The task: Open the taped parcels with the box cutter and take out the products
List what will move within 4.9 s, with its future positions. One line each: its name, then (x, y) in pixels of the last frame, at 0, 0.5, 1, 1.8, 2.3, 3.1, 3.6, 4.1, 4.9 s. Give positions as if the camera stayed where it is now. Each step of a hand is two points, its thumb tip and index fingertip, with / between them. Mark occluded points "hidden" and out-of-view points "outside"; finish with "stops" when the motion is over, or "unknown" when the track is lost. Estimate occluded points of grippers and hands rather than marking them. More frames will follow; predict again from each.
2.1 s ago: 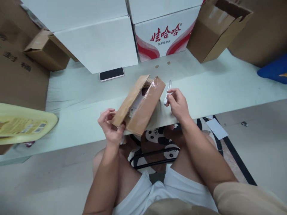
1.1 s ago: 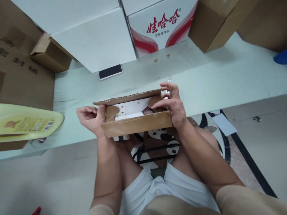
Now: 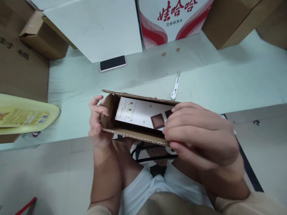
brown cardboard parcel with notched flaps: (139, 119) (151, 115) (157, 111) (72, 96) (74, 99) stops
white Super Meal product box: (143, 114) (151, 111) (160, 106) (193, 69) (162, 96) (141, 45) (168, 51) (242, 72) (225, 32)
left hand: (98, 127)/(106, 118) (98, 132)/(109, 117) (101, 138)/(118, 123) (32, 129)/(60, 122) (147, 125)/(140, 110) unknown
right hand: (172, 122)/(168, 113) (168, 133)/(169, 113) (162, 137)/(165, 109) (192, 104)/(187, 101) (160, 122)/(177, 110) (163, 94)/(161, 79) (178, 88)/(177, 76) (269, 89)/outside (212, 50)/(218, 40)

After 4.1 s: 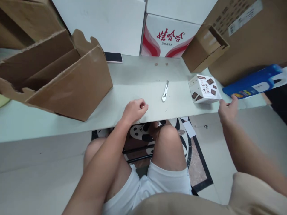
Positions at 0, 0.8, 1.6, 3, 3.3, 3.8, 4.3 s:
brown cardboard parcel with notched flaps: (63, 81) (63, 81) (63, 81) hidden (199, 41) stops
white Super Meal product box: (205, 89) (197, 63) (194, 45) (194, 45) hidden hidden hidden
taped cardboard parcel with green print: (38, 18) (38, 18) (38, 18) (38, 18) (38, 18) (38, 18) (41, 12)
left hand: (146, 105)/(144, 109) (146, 109)/(145, 114) (146, 109)/(145, 113) (141, 109)/(139, 114) (140, 109)/(138, 114) (137, 105)/(134, 110) (59, 26)/outside
right hand: (218, 101)/(228, 94) (189, 72)/(192, 67) unknown

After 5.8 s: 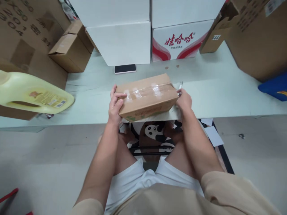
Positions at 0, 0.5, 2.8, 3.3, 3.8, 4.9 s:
white box cutter: (180, 90) (206, 67) hidden hidden (203, 93) (201, 89)
taped cardboard parcel with green print: (147, 97) (151, 97) (151, 102) (153, 103) stops
left hand: (120, 99)/(125, 97) (127, 102)/(128, 100) (134, 117)/(125, 104) (134, 116)/(125, 103) (133, 116)/(125, 104) (134, 112)/(125, 103)
right hand: (175, 95)/(175, 93) (233, 87)/(209, 58) unknown

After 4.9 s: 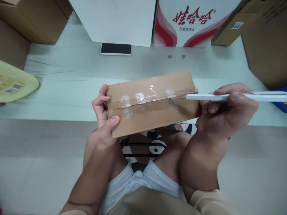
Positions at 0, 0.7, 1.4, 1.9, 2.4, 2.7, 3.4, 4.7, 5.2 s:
white box cutter: (233, 97) (230, 96) (220, 78) (229, 79) (244, 82) (243, 85) (240, 83) (253, 95) (227, 100)
taped cardboard parcel with green print: (152, 104) (152, 104) (152, 103) (152, 102) (152, 102) (152, 103) (151, 102) (153, 101) (168, 95)
left hand: (120, 120)/(108, 102) (120, 120)/(110, 104) (121, 119)/(110, 103) (122, 118)/(113, 101) (121, 118)/(111, 102) (122, 119)/(111, 103) (121, 118)/(111, 103) (119, 117)/(109, 109) (133, 105)/(124, 88)
right hand: (229, 95)/(215, 96) (225, 94)/(215, 97) (206, 69)/(203, 83) (203, 76)/(215, 82) (216, 77)/(234, 82) (220, 79)/(233, 84) (211, 79)/(227, 83) (240, 84)/(251, 87) (217, 89)/(215, 83)

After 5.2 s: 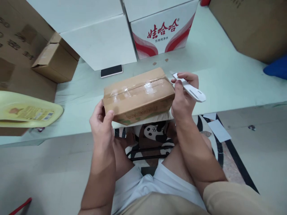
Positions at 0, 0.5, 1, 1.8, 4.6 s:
white box cutter: (189, 88) (176, 92) (174, 94) stops
taped cardboard parcel with green print: (139, 97) (131, 95) (132, 99) (134, 101) (99, 67)
white Super Meal product box: hidden hidden (133, 100) (136, 103) (189, 36)
left hand: (113, 109)/(109, 99) (101, 103)/(93, 95) (92, 123)/(92, 122) (135, 109)/(137, 92) (115, 90)/(117, 82)
right hand: (177, 82)/(176, 78) (169, 89)/(171, 84) (169, 83)/(169, 86) (145, 115)/(141, 91) (194, 50)/(188, 58)

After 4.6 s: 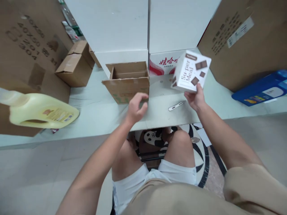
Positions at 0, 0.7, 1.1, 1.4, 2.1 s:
taped cardboard parcel with green print: (129, 82) (129, 82) (129, 82) (129, 83) (212, 76)
white Super Meal product box: (192, 72) (191, 64) stops
left hand: (146, 101)/(147, 95) (145, 118)/(146, 112) stops
right hand: (195, 81)/(191, 84) (192, 70)/(193, 72) (159, 68)/(161, 71) (148, 80)/(147, 77) (229, 89)/(228, 83)

